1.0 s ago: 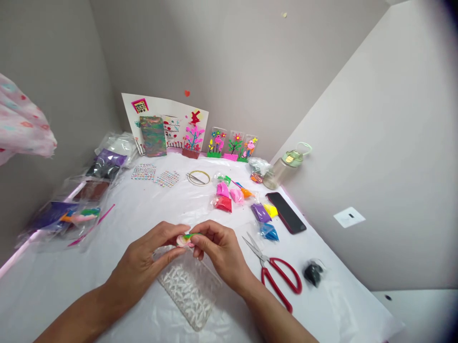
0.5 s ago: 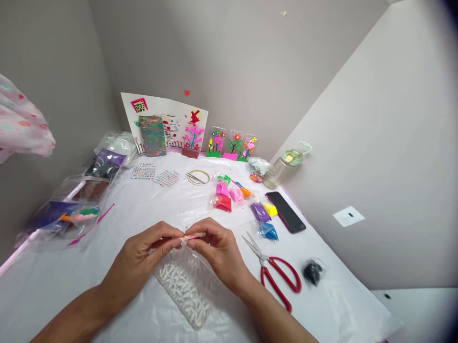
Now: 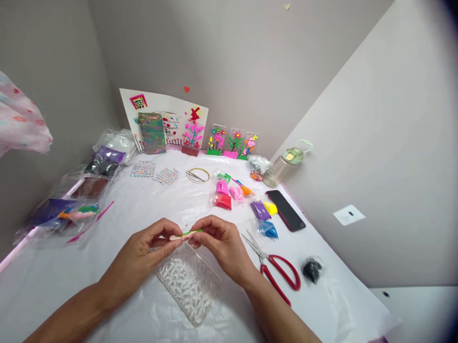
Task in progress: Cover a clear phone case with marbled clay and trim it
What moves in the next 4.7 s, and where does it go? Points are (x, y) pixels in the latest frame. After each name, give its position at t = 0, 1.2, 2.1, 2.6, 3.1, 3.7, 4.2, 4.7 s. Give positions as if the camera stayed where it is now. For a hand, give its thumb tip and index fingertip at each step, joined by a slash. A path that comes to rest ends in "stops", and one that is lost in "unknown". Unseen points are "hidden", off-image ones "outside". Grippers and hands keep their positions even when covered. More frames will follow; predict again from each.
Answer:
marbled multicolor clay: (185, 235) (185, 238) (198, 250) (145, 203) (154, 208) (149, 199) (194, 246) (187, 233)
clear phone case: (203, 269) (203, 269) hidden hidden (181, 269) (196, 256) (207, 227) (198, 214)
clear textured mat: (185, 288) (185, 288) (194, 290) (140, 246) (129, 232) stops
left hand: (186, 239)/(183, 239) (184, 239)/(187, 238) (194, 252)/(195, 253) (147, 210)/(148, 206) (156, 214)/(155, 208) (144, 203)/(147, 206) (190, 243)/(185, 247) (186, 231)/(182, 233)
right hand: (189, 236)/(192, 232) (183, 242)/(187, 234) (232, 242)/(220, 223) (236, 251)/(220, 226) (204, 255)/(178, 241) (200, 217)/(203, 222) (215, 204)/(212, 206) (201, 219)/(197, 221)

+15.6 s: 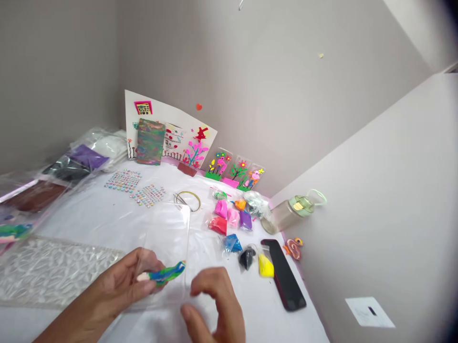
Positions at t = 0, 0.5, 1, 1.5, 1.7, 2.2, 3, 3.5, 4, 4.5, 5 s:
marbled multicolor clay: (165, 274) (171, 293) (167, 295) (163, 289) (162, 288) (166, 297) (175, 297) (169, 307) (165, 299) (162, 303) (160, 300)
clear phone case: (163, 252) (170, 278) (175, 277) (175, 268) (174, 268) (180, 269) (186, 272) (177, 278) (179, 270) (176, 273) (165, 274)
left hand: (158, 276)/(156, 271) (167, 301)/(168, 268) (170, 296)/(165, 269) (168, 289)/(164, 277) (167, 285)/(162, 280) (169, 297)/(166, 282) (169, 296)/(155, 311) (167, 294)/(151, 311) (166, 298)/(149, 317) (167, 304)/(158, 312) (169, 305)/(162, 310)
right hand: (178, 307)/(187, 284) (166, 309)/(170, 290) (172, 303)/(193, 251) (171, 303)/(201, 247) (177, 295)/(195, 256) (168, 304)/(168, 308) (172, 298)/(173, 308) (164, 311)/(170, 318) (178, 292)/(175, 308) (174, 296)/(170, 315) (168, 304)/(168, 320)

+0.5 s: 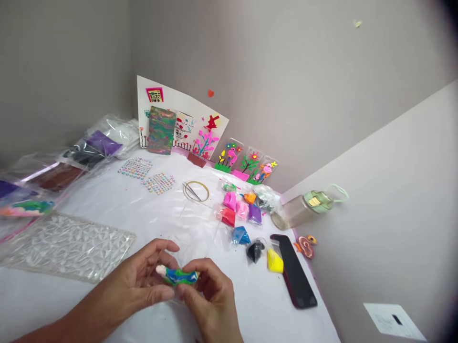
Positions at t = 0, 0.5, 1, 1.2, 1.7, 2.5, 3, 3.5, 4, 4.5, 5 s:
marbled multicolor clay: (178, 275) (174, 277) (171, 271) (169, 270) (174, 279) (182, 279) (177, 288) (173, 281) (170, 284) (168, 282) (165, 285)
clear phone case: (177, 262) (182, 261) (183, 253) (182, 252) (187, 254) (193, 257) (185, 262) (186, 255) (183, 258) (173, 258) (174, 260)
left hand: (174, 282)/(176, 252) (177, 279)/(173, 254) (176, 272)/(172, 261) (175, 268)/(170, 263) (177, 279)/(174, 265) (176, 278)/(163, 291) (174, 276)/(159, 290) (173, 280)/(157, 295) (175, 285)/(166, 292) (176, 287)/(170, 291) (177, 289)/(171, 293)
right hand: (174, 290)/(178, 273) (179, 285)/(201, 238) (179, 285)/(209, 235) (184, 278)/(202, 243) (175, 285)/(175, 290) (179, 280)/(180, 290) (171, 291)/(177, 299) (186, 275)/(182, 290) (181, 278)/(177, 296) (175, 286)/(175, 301) (177, 285)/(174, 300)

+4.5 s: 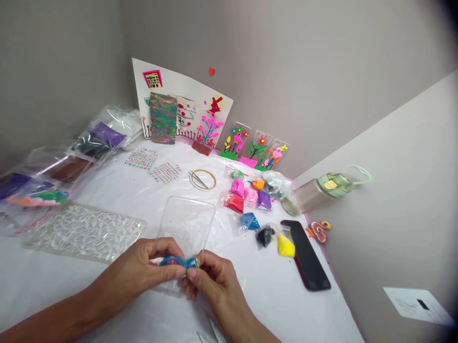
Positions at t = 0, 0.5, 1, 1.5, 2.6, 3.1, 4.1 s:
marbled multicolor clay: (180, 264) (177, 267) (177, 265) (177, 257) (176, 258) (186, 257) (189, 262)
clear phone case: (183, 242) (184, 244) (187, 242) (189, 238) (185, 240) (190, 238) (194, 241)
left hand: (187, 269)/(182, 273) (189, 271)/(183, 274) (186, 270)/(181, 267) (186, 258)/(180, 251) (186, 257)/(179, 256) (186, 264)/(181, 259) (179, 261)/(170, 268)
right hand: (186, 267)/(188, 281) (187, 266)/(186, 280) (191, 263)/(187, 280) (200, 252)/(190, 277) (196, 264)/(194, 271) (192, 265)/(196, 257) (186, 271)/(190, 270)

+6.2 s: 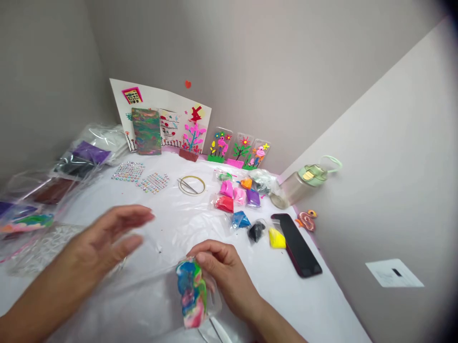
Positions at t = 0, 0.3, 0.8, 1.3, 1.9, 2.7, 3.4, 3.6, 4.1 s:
marbled multicolor clay: (191, 293) (186, 252) (177, 272) (176, 271) (172, 266) (172, 267) (171, 273) (169, 274) (164, 284)
clear phone case: (172, 297) (168, 299) (169, 292) (167, 297) (168, 295) (169, 296) (167, 301) (166, 302) (164, 311)
left hand: (157, 247)/(156, 226) (170, 253)/(168, 260) (175, 269)/(168, 276) (178, 277)/(173, 272) (179, 264)/(175, 257) (174, 261)/(177, 232) (178, 266)/(179, 243) (175, 263)/(179, 246) (179, 272)/(177, 263)
right hand: (194, 254)/(188, 263) (212, 248)/(193, 245) (176, 278)/(177, 275) (173, 280)/(178, 275) (170, 281)/(175, 281) (171, 280)/(175, 280) (166, 289)/(173, 286) (164, 291)/(172, 287) (162, 300)/(169, 296)

